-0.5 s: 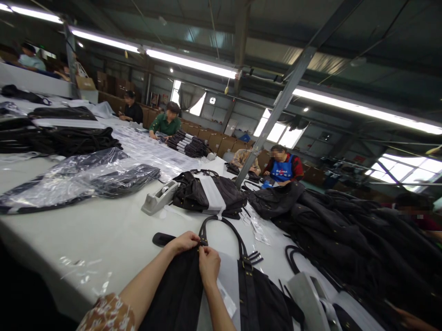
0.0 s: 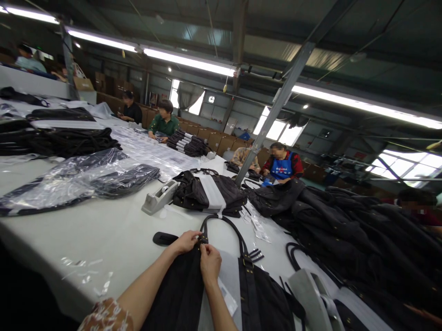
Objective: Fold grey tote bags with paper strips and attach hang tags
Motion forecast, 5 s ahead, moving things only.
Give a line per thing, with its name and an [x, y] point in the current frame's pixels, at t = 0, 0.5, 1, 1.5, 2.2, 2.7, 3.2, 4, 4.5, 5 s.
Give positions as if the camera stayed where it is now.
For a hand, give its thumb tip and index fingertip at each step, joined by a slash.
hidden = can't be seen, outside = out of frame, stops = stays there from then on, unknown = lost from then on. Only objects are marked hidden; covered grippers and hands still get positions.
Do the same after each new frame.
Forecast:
white barcode hang tag: [229, 298] [224, 295] [225, 297] [192, 272] [192, 270] [191, 271] [191, 267] [187, 259] [197, 232] [191, 241]
left hand: [196, 239]/[203, 239] [198, 243]/[201, 247] [199, 238]/[197, 245] [201, 236]/[201, 241] [202, 235]/[202, 234] [201, 235]/[199, 240] [200, 233]/[199, 239] [187, 231]/[188, 233] [191, 232]/[190, 225] [191, 237]/[190, 227]
right hand: [205, 243]/[200, 247] [205, 243]/[201, 244] [206, 245]/[201, 246] [202, 242]/[198, 240] [202, 238]/[198, 236] [201, 239]/[197, 243] [205, 239]/[201, 243] [203, 260]/[193, 250] [202, 233]/[201, 226] [207, 243]/[205, 230]

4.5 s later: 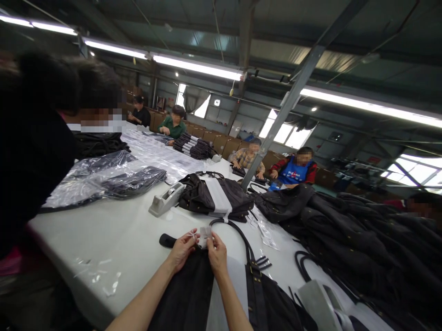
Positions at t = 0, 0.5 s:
white barcode hang tag: [204, 236] [197, 246]
right hand: [209, 238]/[207, 231] [214, 248]/[211, 235]

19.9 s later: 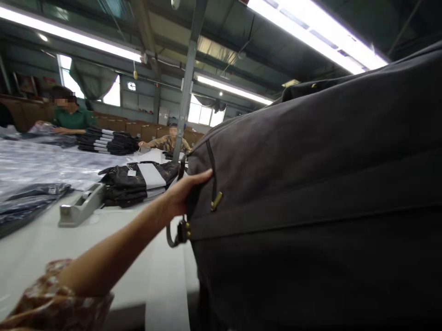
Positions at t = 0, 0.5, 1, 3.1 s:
grey tote bag with zipper pocket: [318, 211] [176, 232] [167, 256] [165, 232]
left hand: [213, 174]/[220, 183] [176, 166]/[173, 171] [150, 210]/[149, 203] unknown

